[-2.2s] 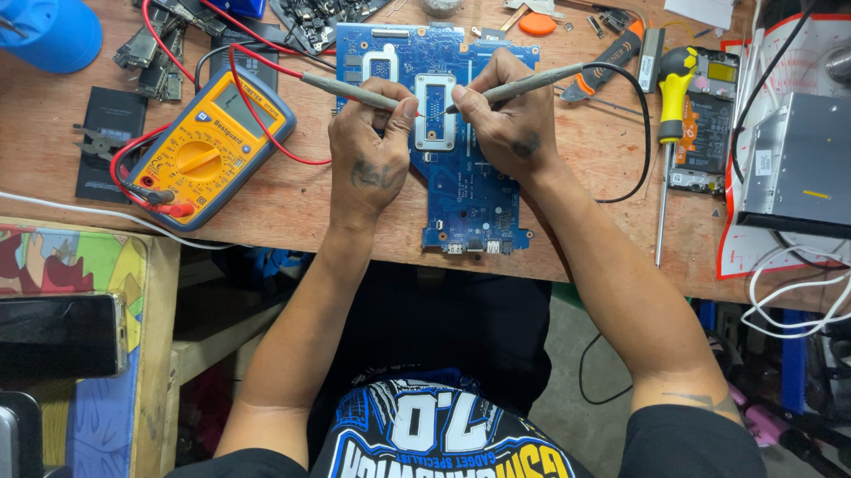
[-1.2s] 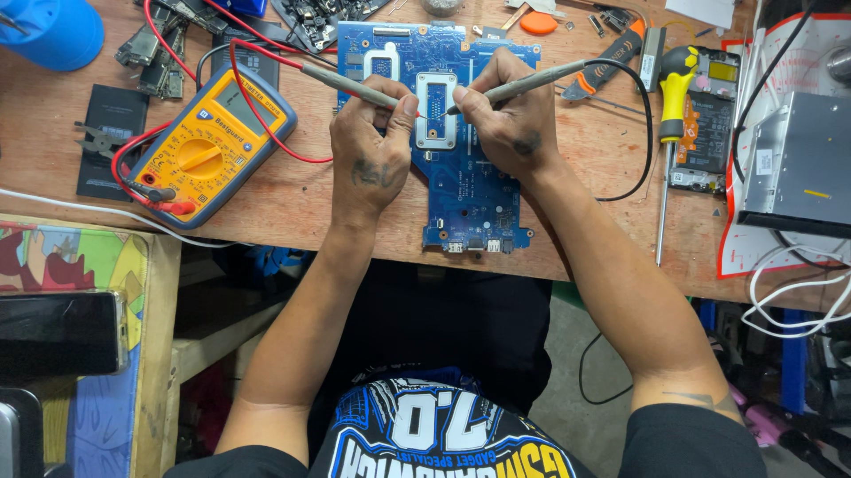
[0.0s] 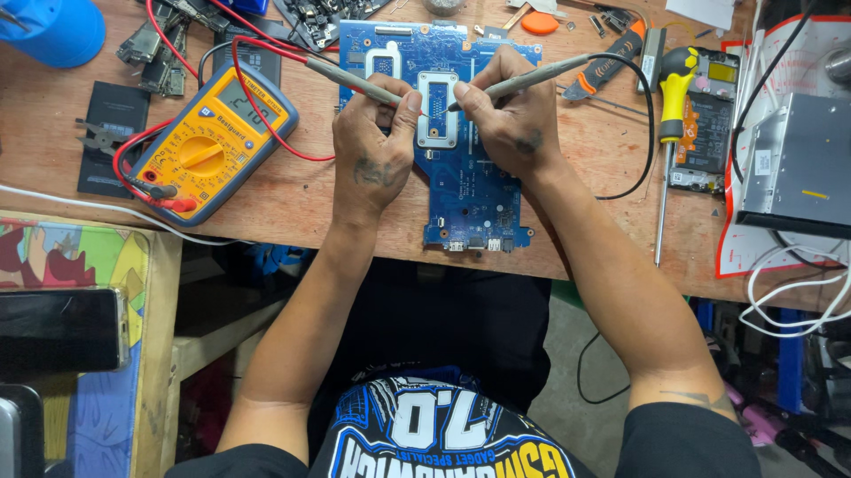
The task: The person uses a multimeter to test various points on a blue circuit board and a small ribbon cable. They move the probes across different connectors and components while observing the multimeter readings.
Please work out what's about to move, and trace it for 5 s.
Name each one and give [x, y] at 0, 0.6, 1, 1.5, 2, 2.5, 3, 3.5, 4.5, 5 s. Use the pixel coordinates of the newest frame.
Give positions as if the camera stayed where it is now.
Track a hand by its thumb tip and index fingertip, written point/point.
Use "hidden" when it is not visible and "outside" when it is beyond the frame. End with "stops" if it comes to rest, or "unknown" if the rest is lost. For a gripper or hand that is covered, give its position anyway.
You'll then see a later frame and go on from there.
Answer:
blue laptop motherboard: [455, 133] [455, 133] [455, 133] [455, 133] [459, 145] [511, 137] [459, 148] [408, 157] [406, 191] [417, 197]
grey multimeter probe with red lead: [356, 84] [274, 69] [296, 68] [309, 159] [339, 186] [341, 192] [389, 285] [292, 274] [260, 237] [248, 251]
grey multimeter probe with black lead: [527, 80] [573, 77] [581, 71] [606, 168] [542, 213] [640, 249] [517, 357] [536, 323] [576, 183] [532, 222]
left hand: [420, 84]/[421, 97] [344, 63]/[359, 85] [355, 66]/[363, 93] [337, 91]/[344, 85] [328, 129]/[335, 94] [339, 129]/[344, 99] [453, 244]/[446, 198] [306, 201]/[347, 180] [290, 168]/[341, 154] [276, 179]/[340, 184]
right hand: [461, 87]/[479, 98] [525, 46]/[522, 27] [526, 49]/[530, 28] [557, 111]/[547, 93] [500, 179]/[529, 150] [571, 198]/[617, 172] [487, 272]/[489, 284] [483, 261]/[503, 243] [575, 193]/[541, 231] [522, 160]/[511, 129]

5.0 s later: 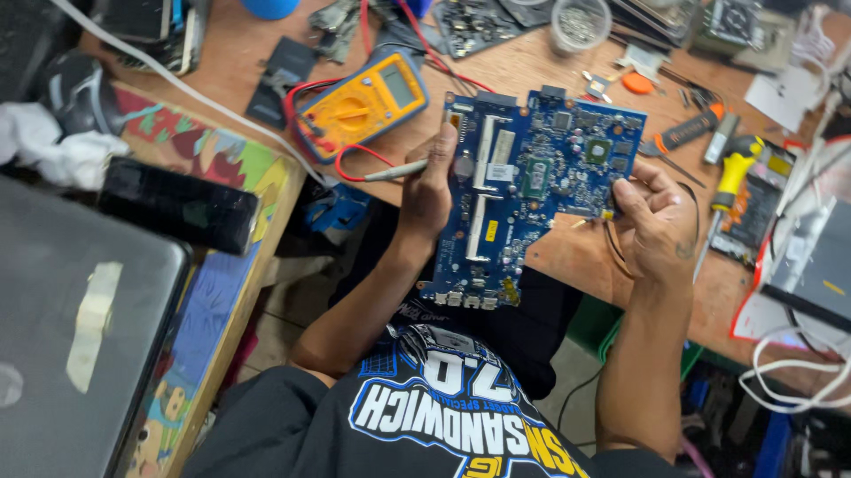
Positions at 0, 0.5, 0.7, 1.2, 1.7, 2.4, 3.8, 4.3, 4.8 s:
blue laptop motherboard: [525, 183] [493, 131] [407, 130] [139, 205] [48, 256] [52, 272] [66, 350] stops
grey multimeter probe with red lead: [398, 171] [380, 194] [387, 191] [404, 184] hidden hidden [421, 198] [429, 181] [433, 182]
grey multimeter probe with black lead: [633, 217] [587, 223] stops
left hand: [447, 124]/[482, 147] [417, 154]/[437, 151] [450, 221]/[464, 220] [439, 176]/[439, 168] [440, 187]/[439, 177] [439, 179]/[439, 165] [457, 192]/[460, 188] [460, 148]/[462, 144] [462, 151]/[463, 145]
right hand: [622, 181]/[618, 156] [574, 120]/[558, 95] [490, 87]/[472, 71] [94, 128]/[80, 101] outside outside [380, 152]/[373, 132] outside outside

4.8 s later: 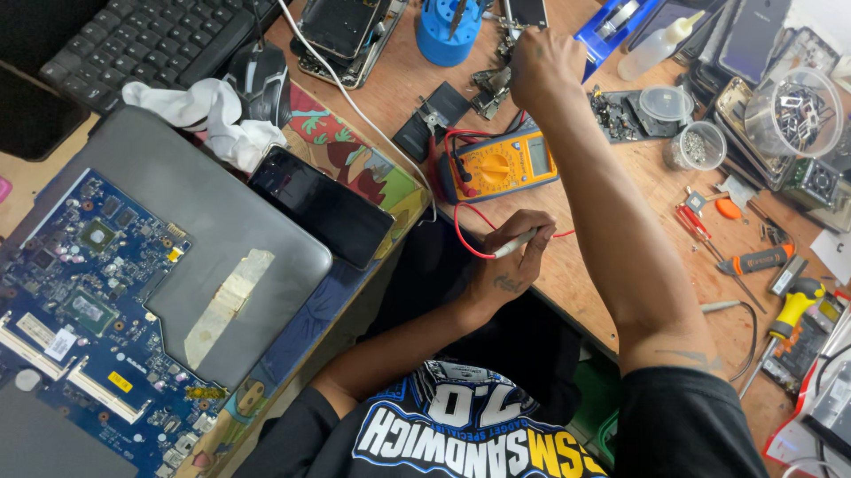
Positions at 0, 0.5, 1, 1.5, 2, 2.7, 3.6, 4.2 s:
grey multimeter probe with red lead: [517, 243] [516, 242] [517, 243] [543, 239] [584, 234] [605, 249] [600, 239] [600, 244]
grey multimeter probe with black lead: [713, 307] [713, 307] [713, 307] [713, 307] [713, 307] [711, 305] [724, 302] [693, 300]
small L-shaped phone logic board: hidden hidden [624, 40] [704, 240] [674, 271] [689, 269] stops
left hand: [553, 224]/[552, 217] [555, 224]/[553, 217] [555, 224]/[553, 219] [586, 243]/[589, 222] [634, 236]/[633, 226] [644, 258]/[639, 253] [638, 245]/[633, 246] [639, 251]/[636, 249]
right hand: [531, 75]/[532, 63] [539, 58]/[546, 33] [657, 17]/[678, 10] [672, 245]/[685, 222] [628, 279]/[637, 261] [679, 292]/[698, 299] [687, 292]/[693, 293] [634, 295]/[658, 272]

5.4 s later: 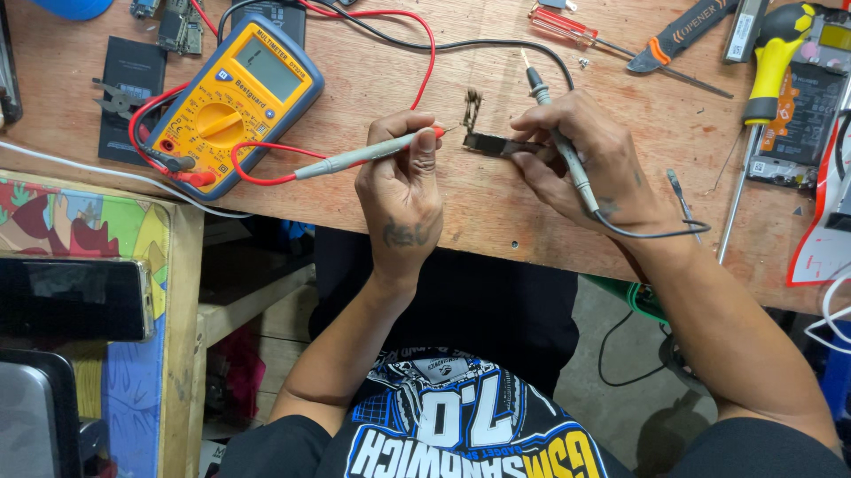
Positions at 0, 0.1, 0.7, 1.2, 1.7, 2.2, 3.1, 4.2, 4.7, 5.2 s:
grey multimeter probe with red lead: [367, 153] [361, 157] [373, 160] [398, 163] [409, 155] [388, 164] [387, 178] [402, 169] stops
grey multimeter probe with black lead: [564, 145] [572, 139] [575, 140] [589, 135] [583, 135] [585, 138] [607, 142] [604, 132] [583, 141] [589, 132]
small L-shaped phone logic board: [489, 143] [500, 126] [502, 128] [504, 128] [505, 138] [504, 129] stops
left hand: [433, 132]/[433, 126] [424, 132]/[427, 124] [437, 137]/[437, 128] [472, 148]/[461, 129] [476, 147]/[465, 127] [460, 143]/[447, 138] [447, 159]/[438, 157] [462, 151]/[450, 142] [455, 152]/[445, 146] [451, 153]/[442, 147]
right hand: [521, 153]/[524, 124] [528, 141]/[531, 121] [527, 148]/[542, 118] [543, 155]/[553, 117] [542, 152]/[547, 116] [545, 158]/[553, 121] [561, 133]/[559, 85] [518, 125]/[533, 117] [502, 129]/[537, 132] [508, 119]/[542, 125]

